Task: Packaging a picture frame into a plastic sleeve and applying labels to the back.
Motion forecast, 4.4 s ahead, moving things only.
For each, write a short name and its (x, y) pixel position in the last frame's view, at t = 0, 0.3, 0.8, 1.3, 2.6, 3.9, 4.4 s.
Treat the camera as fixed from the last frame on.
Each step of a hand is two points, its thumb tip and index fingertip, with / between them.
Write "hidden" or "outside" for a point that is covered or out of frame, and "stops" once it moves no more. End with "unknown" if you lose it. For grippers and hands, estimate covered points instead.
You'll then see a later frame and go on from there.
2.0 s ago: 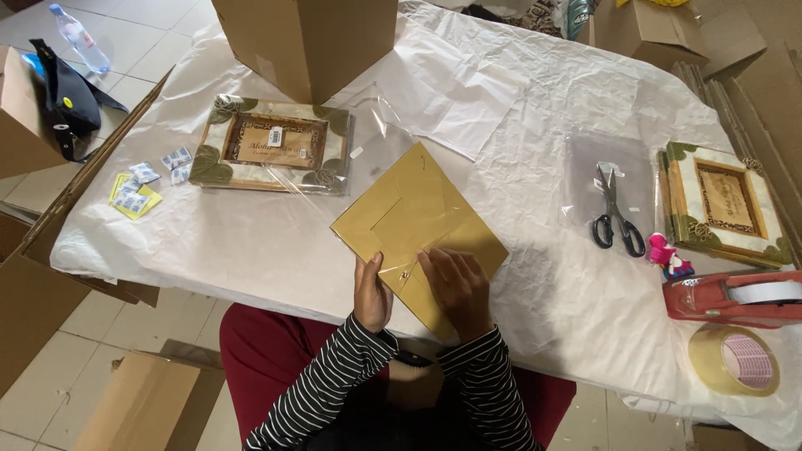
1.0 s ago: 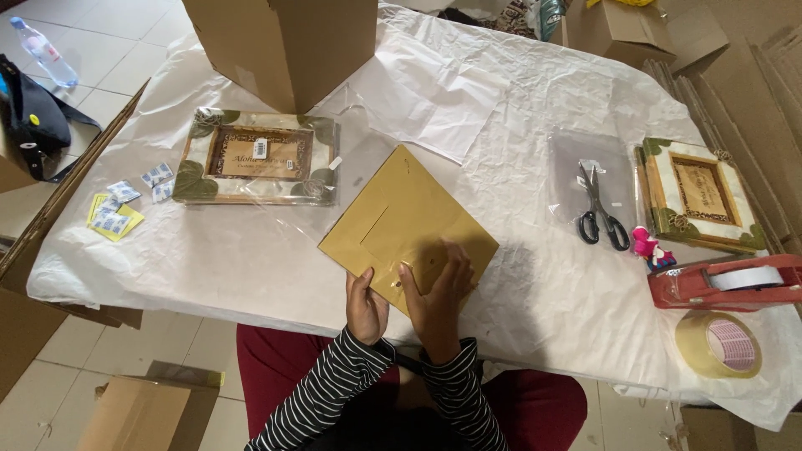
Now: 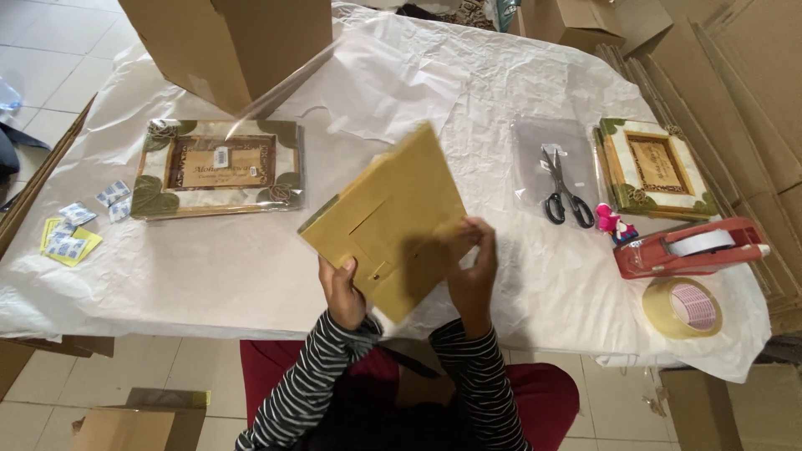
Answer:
picture frame with tan backing: (386, 223) (445, 245) (451, 248) (457, 247) (458, 249) (454, 253) (451, 254)
clear plastic sleeve: (351, 157) (442, 200) (454, 208) (465, 211) (466, 212) (458, 224) (454, 224)
left hand: (350, 259)/(333, 222) (399, 251)/(400, 233) (393, 276)/(388, 274) (390, 287)/(388, 263) (381, 287)/(379, 281) (380, 295)/(386, 290) (377, 295)/(382, 288)
right hand: (442, 239)/(467, 217) (506, 235)/(510, 215) (501, 254)/(501, 249) (508, 256)/(500, 254) (507, 256)/(504, 256) (509, 265)/(501, 266) (505, 266)/(500, 267)

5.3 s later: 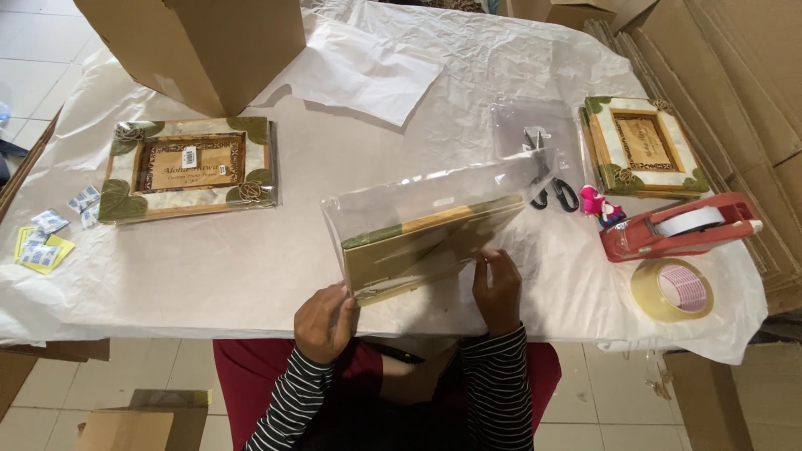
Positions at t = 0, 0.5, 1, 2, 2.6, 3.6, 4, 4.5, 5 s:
clear plastic sleeve: (429, 223) (433, 221) (434, 215) (414, 197) (413, 215) (420, 223) (416, 222) (417, 233) (416, 223)
left hand: (351, 297)/(348, 290) (349, 295)/(346, 294) (348, 296)/(346, 294) (354, 295)/(345, 274) (353, 296)/(348, 274) (354, 297)/(348, 276) (355, 298)/(349, 277) (355, 299)/(350, 278) (356, 296)/(351, 285)

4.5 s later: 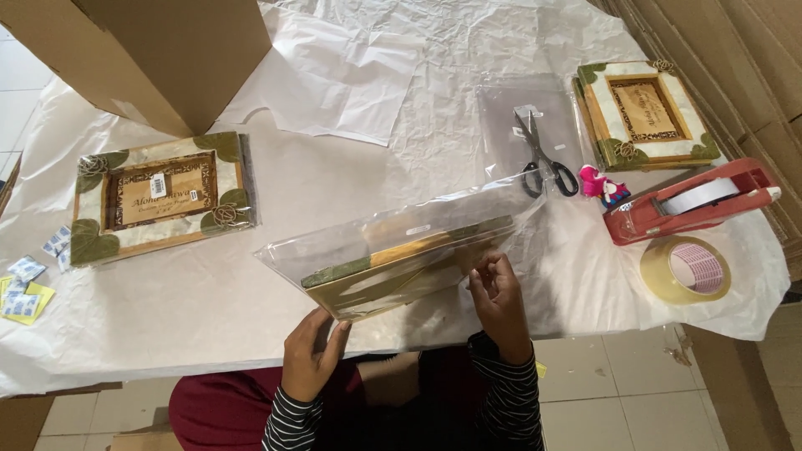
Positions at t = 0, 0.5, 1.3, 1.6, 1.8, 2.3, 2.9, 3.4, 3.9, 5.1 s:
picture frame with tan backing: (406, 268) (404, 262) (400, 261) (399, 259) (397, 255) (402, 257) (401, 254) (410, 257) (408, 257) (420, 259)
clear plastic sleeve: (403, 248) (401, 238) (394, 230) (393, 231) (389, 225) (395, 230) (395, 226) (408, 230) (407, 230) (425, 242)
left hand: (345, 326)/(337, 305) (345, 324)/(339, 312) (345, 326)/(337, 318) (346, 327)/(337, 321) (346, 328)/(338, 320) (346, 331)/(340, 321) (347, 329)/(341, 324) (349, 329)/(344, 317) stops
right hand: (472, 272)/(476, 273) (470, 271)/(473, 277) (465, 276)/(468, 263) (464, 272)/(469, 264) (460, 267)/(462, 264) (457, 264)/(458, 272) (415, 303)/(413, 303) (414, 302)/(411, 302) (415, 295)/(415, 303) (468, 262)/(467, 268)

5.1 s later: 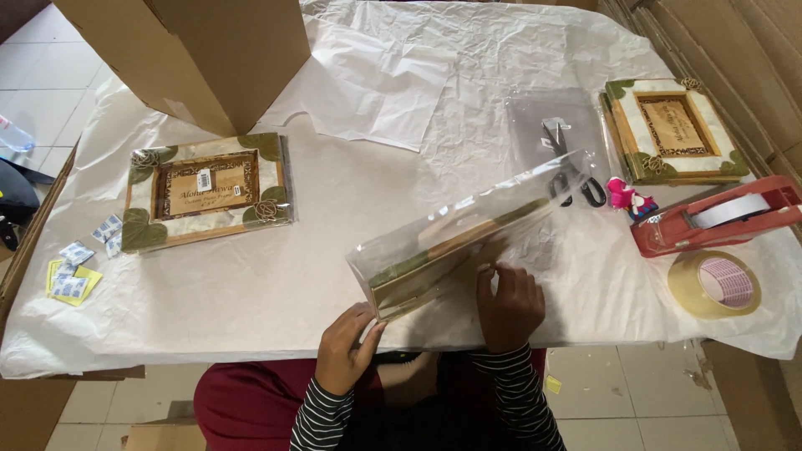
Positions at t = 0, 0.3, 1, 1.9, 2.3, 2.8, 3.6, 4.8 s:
picture frame with tan backing: (451, 257) (457, 261) (463, 269) (450, 262) (438, 251) (437, 247) (438, 255) (433, 253)
clear plastic sleeve: (456, 241) (467, 248) (471, 261) (456, 244) (436, 234) (437, 249) (437, 255) (433, 255)
left hand: (382, 325)/(379, 314) (385, 325)/(381, 315) (382, 324)/(379, 318) (388, 319)/(374, 292) (385, 305)/(383, 298) (388, 311)/(386, 304) (382, 299)/(393, 282) (405, 328)/(404, 306)
right hand: (497, 262)/(496, 268) (501, 265)/(500, 275) (510, 272)/(501, 273) (503, 269)/(504, 268) (499, 266)/(498, 261) (494, 270)/(493, 271) (485, 315)/(487, 279) (476, 326)/(481, 298)

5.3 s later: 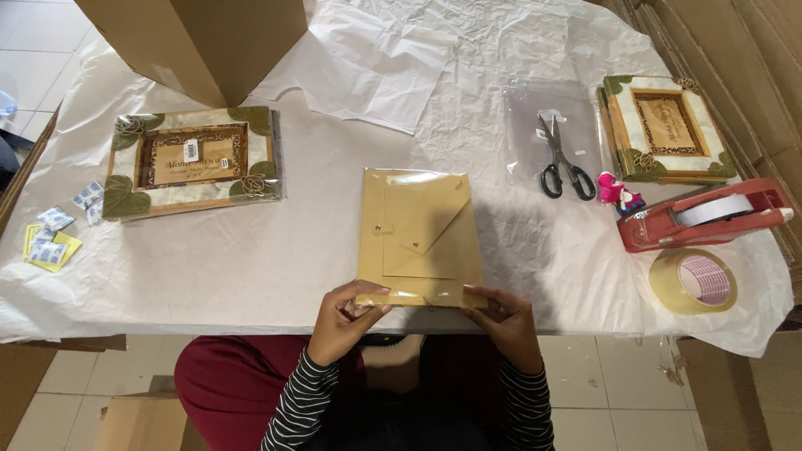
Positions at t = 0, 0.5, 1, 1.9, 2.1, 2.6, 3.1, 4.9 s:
picture frame with tan backing: (419, 237) (414, 232) (415, 233) (412, 233) (413, 233) (411, 232) (410, 231) (403, 234)
clear plastic sleeve: (419, 239) (414, 234) (415, 236) (412, 236) (413, 235) (411, 235) (410, 232) (403, 234)
left hand: (388, 309)/(389, 292) (387, 301)/(386, 287) (382, 303)/(385, 290) (384, 305)/(382, 294) (382, 301)/(383, 291) (376, 303)/(378, 295) (376, 308)/(374, 292) (62, 262)/(29, 252)

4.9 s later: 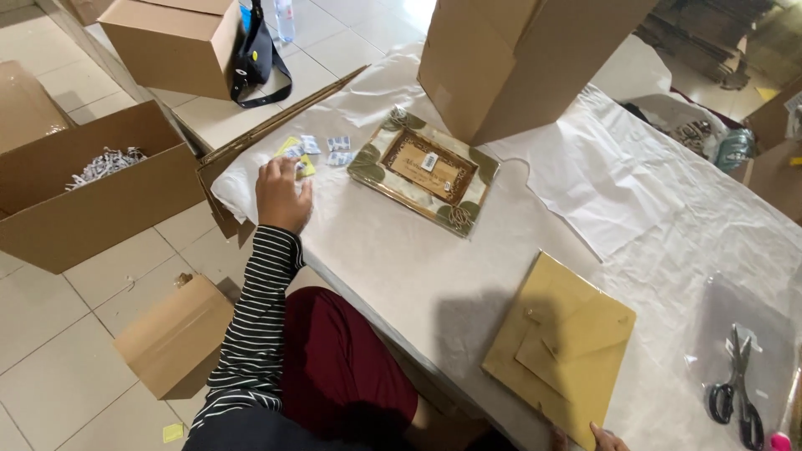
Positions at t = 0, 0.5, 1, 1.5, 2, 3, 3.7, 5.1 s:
yellow label with small white sachet: (296, 163) (295, 157) (301, 162) (298, 157) (308, 158) (303, 156) (264, 166) (523, 376)
left hand: (306, 182)/(296, 162) (302, 176)/(301, 165) (298, 171)/(303, 147) (302, 175)/(308, 162) (304, 171)/(315, 165) (299, 175)/(302, 165) (270, 174)/(268, 159) (523, 383)/(530, 367)

